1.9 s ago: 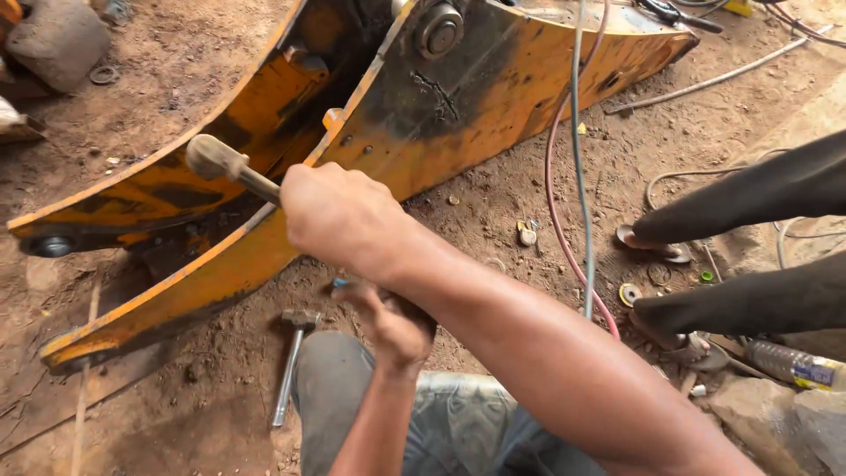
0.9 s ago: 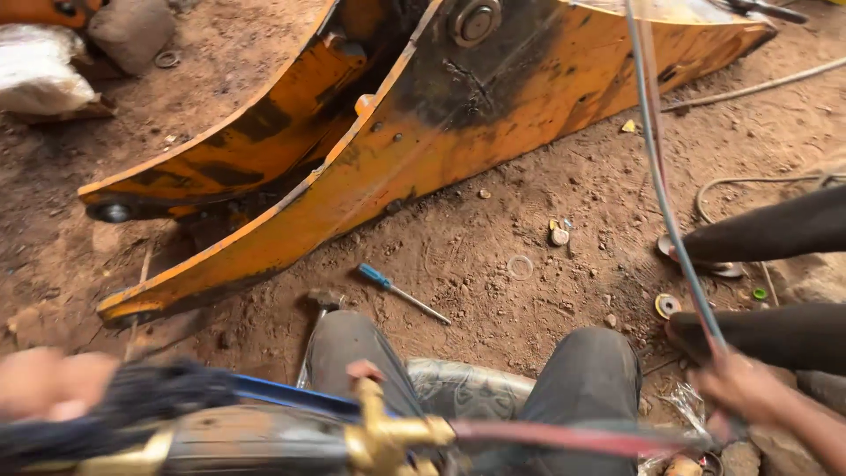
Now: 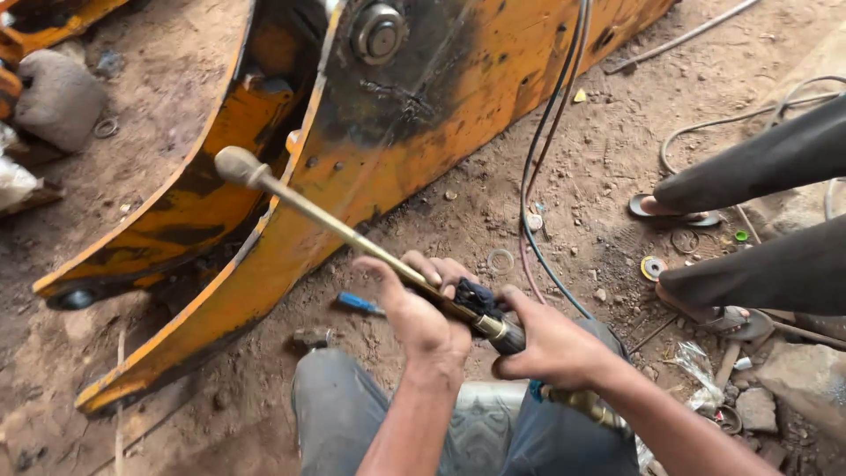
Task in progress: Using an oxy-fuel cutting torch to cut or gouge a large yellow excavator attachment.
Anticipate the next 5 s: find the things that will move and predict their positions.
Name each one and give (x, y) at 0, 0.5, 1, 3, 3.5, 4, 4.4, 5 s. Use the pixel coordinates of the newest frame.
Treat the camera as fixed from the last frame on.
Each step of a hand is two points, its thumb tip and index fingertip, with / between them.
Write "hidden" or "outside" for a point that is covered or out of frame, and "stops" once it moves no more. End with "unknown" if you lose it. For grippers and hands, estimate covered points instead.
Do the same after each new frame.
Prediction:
brass oxy-fuel cutting torch: (416, 280) (443, 202) (425, 225) (422, 258) (403, 270) (414, 257) (401, 267) (387, 279)
left hand: (354, 264)/(428, 283) (457, 397)/(456, 388) (283, 188)/(313, 172) unknown
right hand: (495, 373)/(485, 311) (499, 235)/(487, 208) (482, 269)/(476, 246) (478, 294)/(476, 275) (461, 300)/(458, 283) (464, 285)/(467, 268) (456, 293)/(452, 277) (447, 295)/(443, 283)

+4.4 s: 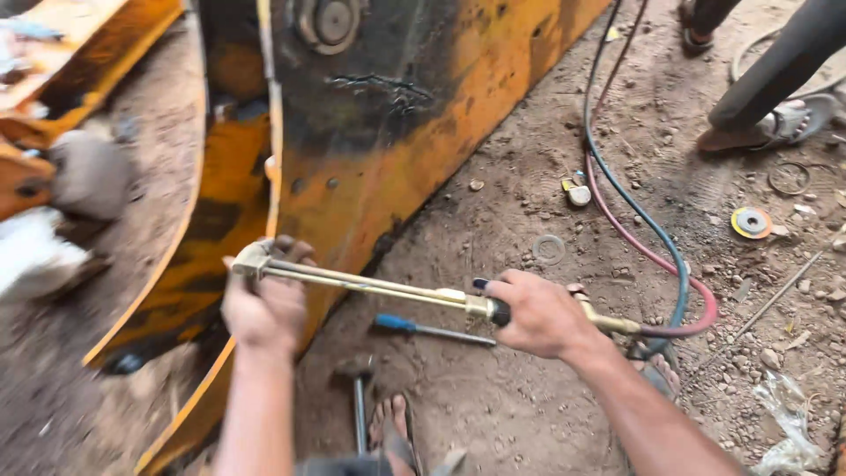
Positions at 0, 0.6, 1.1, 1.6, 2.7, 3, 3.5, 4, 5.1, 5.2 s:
brass oxy-fuel cutting torch: (423, 296) (412, 309) (400, 312) (392, 309) (390, 315) (391, 312) (382, 315) (375, 317) (384, 314) (384, 316)
left hand: (223, 261)/(266, 243) (231, 292)/(264, 276) (251, 270)/(262, 252) (267, 270)/(262, 253) (257, 270)/(269, 255) (249, 271)/(267, 253) (204, 292)/(257, 258) (207, 302)/(249, 251) (224, 290)/(263, 259) (223, 290)/(263, 259)
right hand: (496, 319)/(490, 298) (488, 319)/(481, 305) (487, 340)/(483, 316) (481, 345)/(478, 320) (479, 342)/(474, 313) (479, 344)/(473, 314) (457, 354)/(472, 320) (463, 350)/(472, 332) (471, 354)/(466, 328) (470, 354)/(467, 330)

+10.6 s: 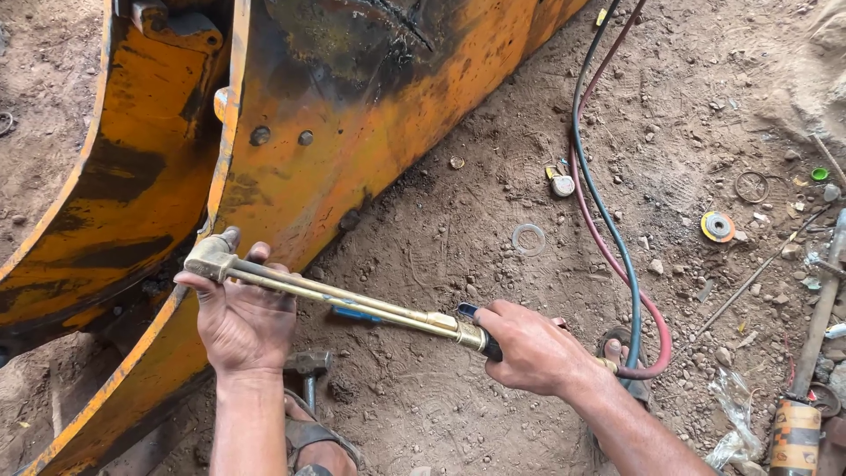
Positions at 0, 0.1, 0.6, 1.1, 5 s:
small round silver tape measure: (563, 185) (563, 185) (563, 185) (563, 185) (581, 250)
right hand: (494, 361)/(484, 328) (494, 361)/(484, 329) (493, 362)/(484, 330) (494, 362)/(490, 335) (575, 255)/(581, 235)

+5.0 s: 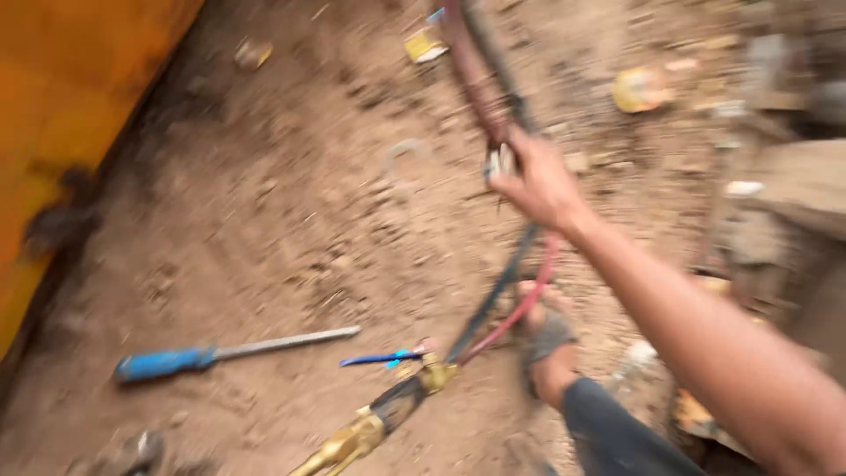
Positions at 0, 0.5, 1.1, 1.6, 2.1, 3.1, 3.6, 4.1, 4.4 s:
brass oxy-fuel cutting torch: hidden hidden (286, 298) (292, 429) (266, 468) (298, 404) (274, 418) (278, 435) (280, 423)
small round silver tape measure: (500, 163) outside hidden hidden hidden hidden hidden hidden hidden
right hand: (497, 182)/(499, 150) outside outside (842, 361)/outside (406, 393)/(374, 306) (448, 372)/(453, 353) (439, 361)/(416, 321) (434, 376)/(341, 336) (438, 370)/(343, 328)

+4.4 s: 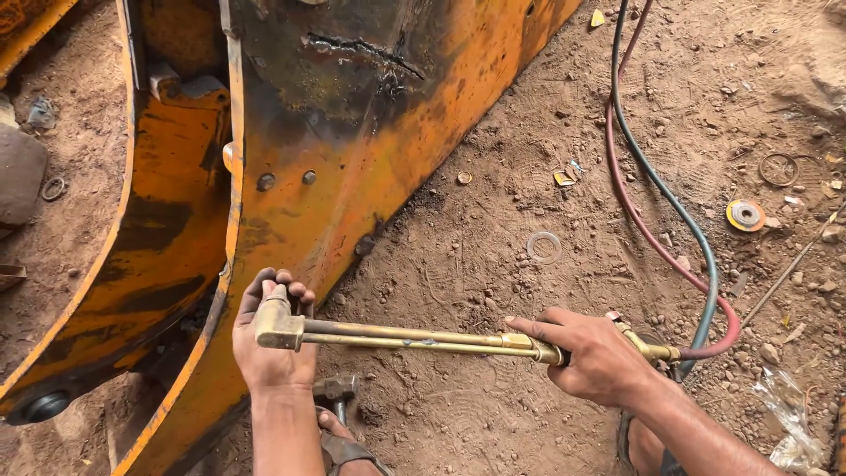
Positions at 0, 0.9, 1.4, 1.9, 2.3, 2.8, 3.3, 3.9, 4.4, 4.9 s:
brass oxy-fuel cutting torch: (469, 344) (465, 347) (435, 287) (428, 201) (420, 217) (435, 207) (438, 191) (437, 198) (453, 199) (473, 188)
left hand: (266, 280)/(274, 272) (260, 279)/(264, 266) (359, 258)/(397, 250) (403, 152)/(408, 168) (450, 260)/(457, 238) (486, 298)/(468, 251) (499, 297)/(466, 245) (506, 298)/(476, 249) (521, 298)/(485, 247) (531, 302)/(495, 252)
right hand: (553, 364)/(504, 317) (545, 362)/(505, 324) (506, 324)/(498, 309) (474, 300)/(475, 264) (465, 302)/(472, 262) (474, 294)/(477, 253) (485, 284)/(484, 250) (489, 282)/(486, 258) (493, 289)/(496, 257) (504, 290)/(504, 257)

